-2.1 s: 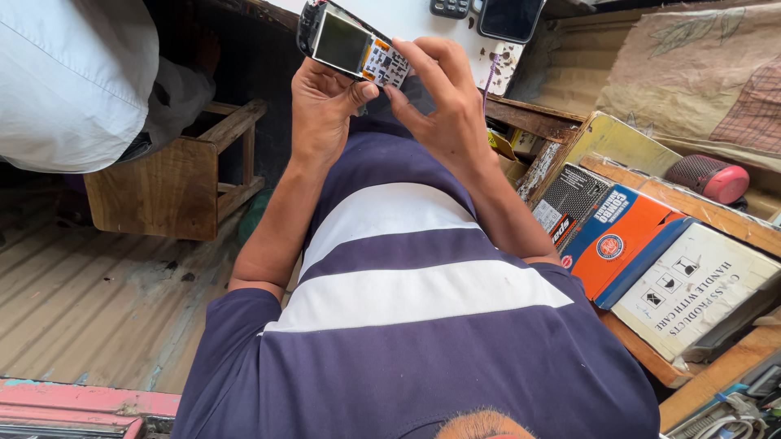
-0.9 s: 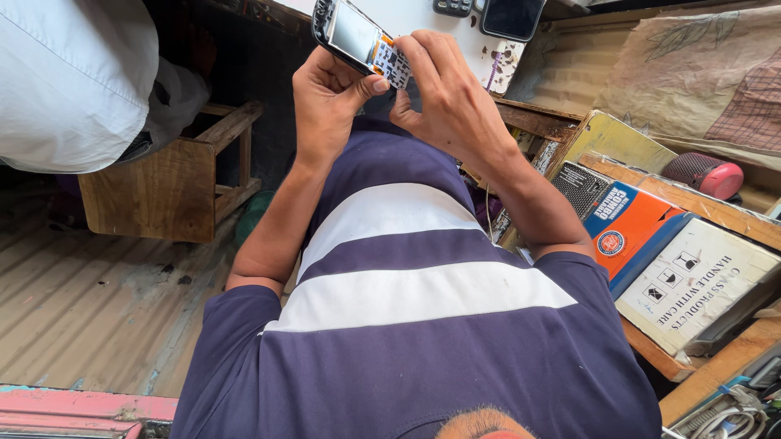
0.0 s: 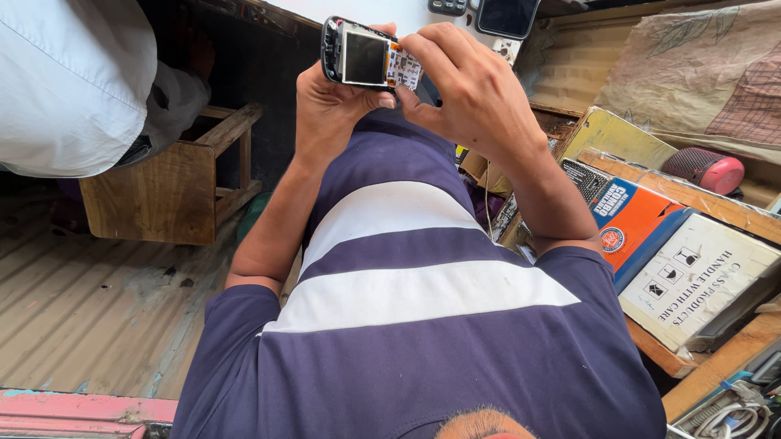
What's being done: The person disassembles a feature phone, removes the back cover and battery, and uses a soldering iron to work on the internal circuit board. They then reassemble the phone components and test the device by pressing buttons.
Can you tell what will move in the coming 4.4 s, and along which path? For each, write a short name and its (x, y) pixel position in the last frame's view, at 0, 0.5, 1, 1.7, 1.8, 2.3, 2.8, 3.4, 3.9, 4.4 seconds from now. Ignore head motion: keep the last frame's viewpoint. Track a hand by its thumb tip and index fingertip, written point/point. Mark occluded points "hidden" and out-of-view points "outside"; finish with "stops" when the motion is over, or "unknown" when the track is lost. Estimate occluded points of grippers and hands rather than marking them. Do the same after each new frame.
phone circuit board with screen: (381, 61) (384, 57) (386, 60) (378, 55) (381, 56) (396, 93) (380, 128) (341, 62) (282, 55) (250, 46)
black rear phone housing: (360, 63) (362, 58) (365, 60) (360, 57) (364, 52) (388, 69) (379, 105) (330, 56) (273, 61) (244, 56)
left hand: (393, 97)/(386, 57) (391, 93)/(381, 67) (393, 92)/(384, 70) (388, 86)/(379, 62) (388, 86)/(380, 64) (379, 91)/(389, 87) (368, 118)/(369, 120) (328, 80)/(334, 77) (302, 93)/(224, 32) (295, 83)/(199, 50)
right hand: (402, 91)/(408, 47) (402, 88)/(412, 49) (402, 93)/(411, 54) (394, 90)/(403, 51) (402, 93)/(407, 44) (413, 71)/(406, 38) (405, 97)/(402, 82) (395, 89)/(402, 36) unknown

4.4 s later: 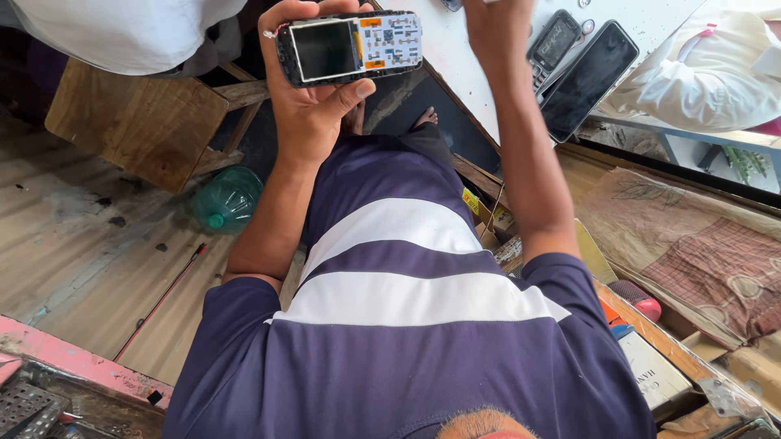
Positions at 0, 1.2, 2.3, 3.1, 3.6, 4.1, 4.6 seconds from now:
phone circuit board with screen: (358, 46) (419, 57) (427, 82) (466, 98) (529, 99) (535, 99) (499, 89)
black rear phone housing: (348, 51) (403, 64) (407, 84) (423, 94) hidden hidden hidden
black tweezers: hidden (495, 132) (500, 96) (517, 130) (565, 143) (569, 137) (529, 126)
left hand: (376, 93)/(314, 27) (433, 97)/(382, 31) (430, 120)/(404, 54) (430, 118)/(435, 51) unknown

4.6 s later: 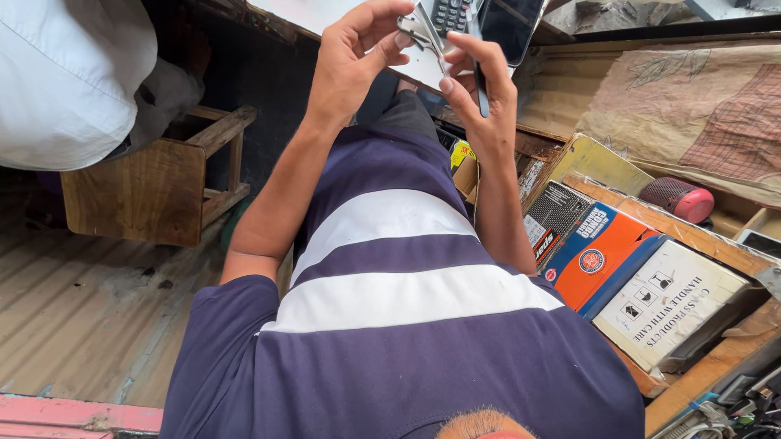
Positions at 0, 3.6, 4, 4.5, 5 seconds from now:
phone circuit board with screen: (430, 37) (294, 80) (295, 87) (295, 65) (341, 72)
black front phone cover with keypad: hidden hidden hidden outside (400, 60)
left hand: (405, 37)/(411, 7) (286, 53)/(275, 33) (301, 61)/(281, 35) (289, 34)/(286, 10) (286, 36)/(347, 12)

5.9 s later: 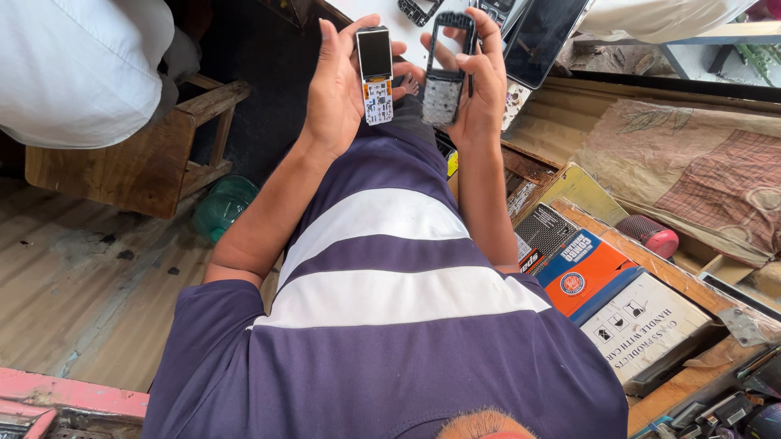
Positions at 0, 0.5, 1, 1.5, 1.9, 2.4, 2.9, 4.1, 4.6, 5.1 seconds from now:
phone circuit board with screen: (376, 77) (380, 70) (375, 72) (365, 69) (369, 58) hidden hidden (407, 84) (406, 84) (411, 79)
black front phone cover with keypad: (447, 68) (438, 67) (393, 60) (382, 56) (391, 51) (386, 53) (388, 53) (409, 73) stops
black tweezers: (472, 71) (470, 69) (453, 61) (437, 53) (430, 36) (416, 38) (426, 35) (435, 46) (431, 44) (440, 44)
left hand: (316, 34)/(380, 16) (314, 32)/(377, 10) (336, 35)/(385, 12) (315, 25)/outside (317, 31)/outside (321, 33)/outside (335, 34)/outside (393, 56)/(388, 7) (397, 48)/(405, 20) (412, 85)/(396, 11)
right hand: (463, 64)/(468, 15) (475, 53)/(479, 1) (425, 55)/(422, 9) (408, 69)/(411, 35) (385, 80)/(407, 25) (381, 86)/(393, 37) (400, 86)/(395, 44) (424, 89)/(408, 63) (414, 87)/(405, 64) (420, 86)/(413, 56)

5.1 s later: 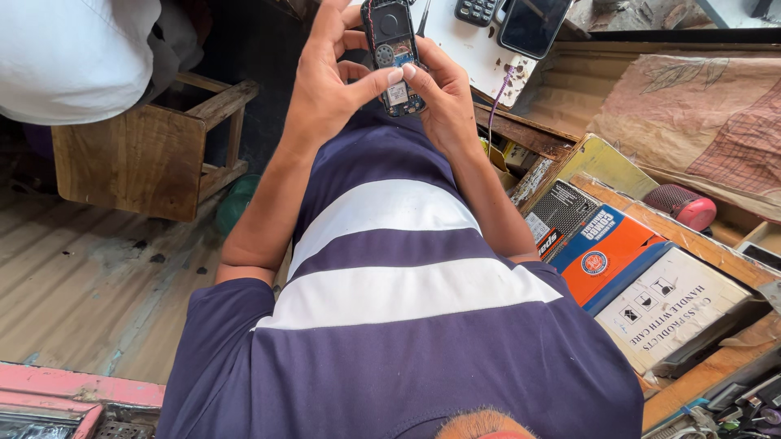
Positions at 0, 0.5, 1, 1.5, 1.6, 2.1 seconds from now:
phone circuit board with screen: (395, 63) (392, 66) (385, 70) (363, 34) (366, 19) outside
black front phone cover with keypad: (393, 56) (389, 59) (382, 62) (359, 29) (361, 15) outside
black tweezers: (423, 22) (424, 25) (420, 30) (426, 6) hidden hidden
left hand: (395, 70)/outside (386, 63)/(376, 7) (379, 66)/(371, 33) (354, 29)/outside (357, 15)/outside (358, 5)/outside
right hand: (406, 70)/(397, 38) (400, 81)/(398, 38) (401, 72)/(393, 38) outside outside outside

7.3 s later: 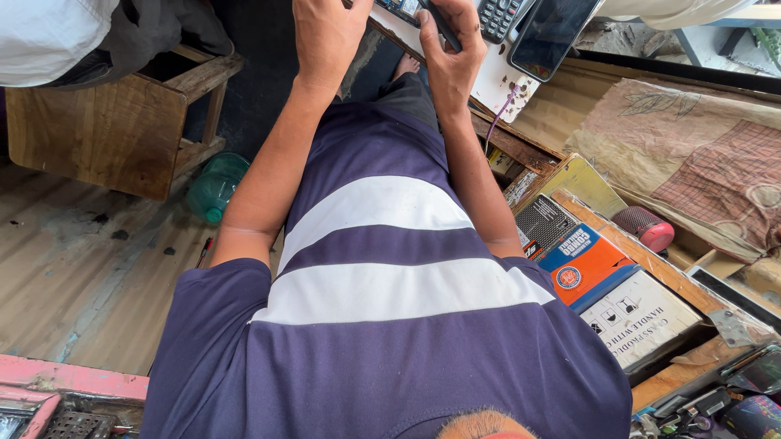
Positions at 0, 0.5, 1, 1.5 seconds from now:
phone circuit board with screen: hidden hidden (397, 12) (378, 25)
black front phone cover with keypad: hidden hidden (393, 12) (376, 23)
right hand: (425, 17)/(436, 3) (427, 17)/(437, 2) (440, 33)/(452, 7) (493, 140)/(499, 130)

